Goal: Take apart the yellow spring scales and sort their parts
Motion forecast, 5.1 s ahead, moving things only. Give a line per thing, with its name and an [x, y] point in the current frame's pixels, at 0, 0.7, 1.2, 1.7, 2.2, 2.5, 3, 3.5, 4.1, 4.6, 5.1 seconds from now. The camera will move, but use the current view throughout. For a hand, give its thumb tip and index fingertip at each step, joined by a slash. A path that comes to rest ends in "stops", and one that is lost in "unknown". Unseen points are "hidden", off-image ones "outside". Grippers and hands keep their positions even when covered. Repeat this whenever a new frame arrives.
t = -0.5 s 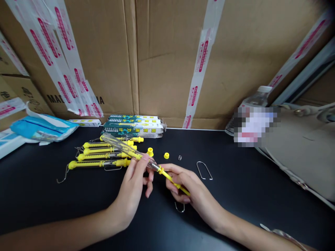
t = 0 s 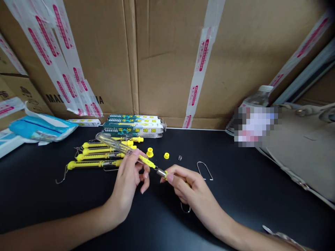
clear plastic tube: [119, 146] [160, 118] [170, 124] [178, 128] [178, 128] [178, 128] [178, 128] [178, 128] [178, 127] [173, 124] [172, 125]
yellow rod with metal spring: [171, 178] [170, 195] [168, 197] [167, 194] [166, 185] [175, 172] [165, 174] [158, 175] [156, 170] stops
flat yellow threaded spring holder: [147, 162] [148, 182] [146, 184] [145, 183] [148, 171] [166, 146] [156, 148] [157, 151] [153, 146] [155, 148] [153, 146]
metal wire hook: [185, 208] hidden hidden hidden [179, 211] [169, 187] hidden hidden hidden hidden [163, 174]
yellow ring end cap: [179, 190] [183, 197] [182, 199] [180, 197] [179, 190] [179, 181] [167, 178] [158, 174] [156, 170] [157, 175] [156, 172]
left hand: [143, 147]/[146, 158] [172, 136]/[168, 130] unknown
right hand: [165, 172]/[163, 185] [158, 194]/[158, 202] [156, 196]/[155, 203] [155, 193]/[155, 201] [158, 179]/[155, 191] [177, 167]/[160, 159] [164, 177]/[160, 152] [164, 172]/[159, 158] [172, 141]/[175, 137] [170, 139]/[171, 132] [166, 188]/[165, 174]

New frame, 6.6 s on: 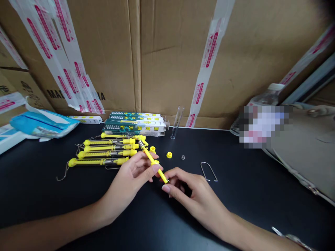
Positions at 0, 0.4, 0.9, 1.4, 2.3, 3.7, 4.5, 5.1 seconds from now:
yellow rod with metal spring: [154, 163] [151, 162] [145, 156] [146, 157] [153, 168] [149, 166] [150, 163] [146, 165]
flat yellow threaded spring holder: [142, 140] [140, 139] [132, 136] [133, 137] [141, 144] [138, 139] [136, 145] [130, 147]
metal wire hook: [169, 183] [166, 183] [162, 180] [161, 179] [164, 191] [155, 192] [160, 184] [165, 171]
yellow ring end cap: [155, 164] [152, 163] [149, 160] [149, 161] [156, 174] [151, 169] [153, 169] [153, 172]
left hand: [163, 164]/[159, 159] [163, 170]/[154, 159] [158, 160]/[148, 155] [159, 162]/[149, 157] [166, 179]/[156, 168] [162, 170]/[153, 167] [164, 169]/[155, 165] [157, 168]/[151, 166]
right hand: [162, 186]/[162, 188] [161, 187]/[160, 183] [164, 188]/[157, 178] [161, 191]/[158, 187] [166, 177]/[166, 177] [154, 206]/[154, 181] [151, 200]/[159, 176] [156, 186]/[150, 176]

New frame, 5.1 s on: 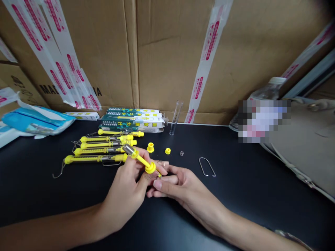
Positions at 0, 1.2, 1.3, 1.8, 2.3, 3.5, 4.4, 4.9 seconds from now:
yellow rod with metal spring: [143, 162] [152, 157] [150, 158] [145, 157] [145, 165] [149, 149] [153, 151] [168, 158]
flat yellow threaded spring holder: [127, 144] [140, 134] [145, 132] [126, 141] [119, 158] [145, 132] [162, 139] [173, 143]
metal wire hook: [163, 167] [158, 180] [156, 183] [160, 180] [159, 183] [186, 168] hidden hidden
yellow ring end cap: [150, 168] [155, 167] [154, 167] [152, 163] [153, 168] [150, 156] [154, 159] [167, 171]
left hand: [155, 164]/[149, 163] [149, 171]/[158, 163] [151, 168]/[159, 164] [159, 161]/[153, 158] [166, 166]/[156, 168] [160, 155]/[159, 157] [154, 152]/[161, 157] [170, 169]/[175, 174]
right hand: [154, 183]/[148, 172] [147, 187]/[150, 214] [145, 192]/[148, 217] [148, 188]/[145, 181] [147, 191]/[158, 195] [187, 173]/[188, 176] [175, 160]/[174, 161] [161, 178]/[164, 177]

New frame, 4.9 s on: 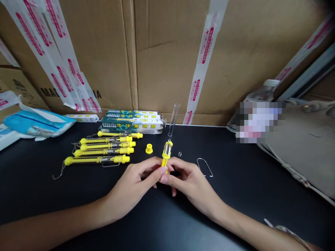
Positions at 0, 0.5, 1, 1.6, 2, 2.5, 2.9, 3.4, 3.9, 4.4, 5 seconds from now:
yellow rod with metal spring: [165, 159] [145, 149] [142, 150] [140, 148] [147, 155] [152, 162] [146, 165] [148, 169] [151, 173] [153, 176] [152, 181]
flat yellow threaded spring holder: [170, 144] [134, 129] [134, 134] [149, 137] [155, 139] [169, 157] [171, 158] [168, 165] [168, 175] [170, 173] [173, 172]
yellow ring end cap: [164, 171] [161, 177] [159, 179] [164, 153] [161, 162] stops
left hand: [168, 169]/[172, 174] [150, 151]/[155, 160] [147, 151]/[150, 152] [143, 144]/[147, 158] [153, 152]/[156, 154] [156, 159]/[153, 177] [156, 158]/[159, 166] [159, 163]/[160, 172] [157, 169]/[155, 188] [162, 171]/[166, 178] [163, 174]/[158, 187]
right hand: [158, 178]/[161, 177] [158, 183]/[150, 174] [159, 183]/[152, 178] [166, 155]/[161, 151] [165, 167]/[160, 156] [165, 168]/[158, 165] [174, 166]/[163, 156] [166, 170]/[160, 167] [166, 179]/[163, 179] [169, 174]/[167, 173] [173, 172]/[176, 181]

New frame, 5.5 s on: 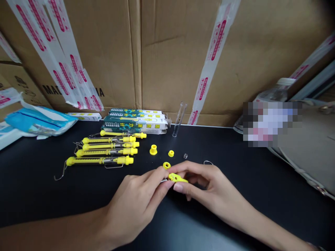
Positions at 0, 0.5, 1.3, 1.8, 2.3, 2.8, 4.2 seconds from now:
yellow rod with metal spring: [160, 183] [161, 183] [158, 204] [157, 193] [158, 197] [157, 192] [154, 177]
flat yellow threaded spring holder: [178, 179] [177, 181] [177, 191] [176, 180] [178, 181] [175, 180] [173, 174]
left hand: [169, 182]/[167, 194] [169, 183]/[173, 190] [175, 194]/[165, 208] [172, 184]/[167, 199] [173, 187]/[171, 203] [171, 184]/[168, 196] [166, 175]/[168, 175]
right hand: [170, 184]/[165, 178] [174, 180]/[174, 188] [174, 185]/[181, 204] [174, 175]/[180, 189] [175, 176]/[181, 190] [174, 172]/[177, 188] [172, 173]/[165, 186]

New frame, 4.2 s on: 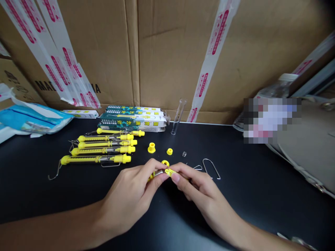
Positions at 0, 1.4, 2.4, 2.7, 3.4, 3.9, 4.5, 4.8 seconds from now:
flat yellow threaded spring holder: [171, 173] [174, 181] [181, 169] [182, 175] [203, 145] [200, 147] [200, 152] [200, 152]
left hand: [164, 174]/[166, 173] [164, 183]/[162, 196] [164, 175]/[157, 169] [165, 178]/[158, 172] [155, 173]/[157, 171] [154, 171]/[159, 168] [158, 171]/[161, 165] [156, 175]/[166, 176]
right hand: [170, 172]/[163, 185] [173, 177]/[172, 193] [177, 168]/[165, 169] [166, 176]/[162, 179] [198, 146]/[193, 136] [197, 146]/[193, 146] [197, 151]/[193, 148] [187, 159]/[181, 153]

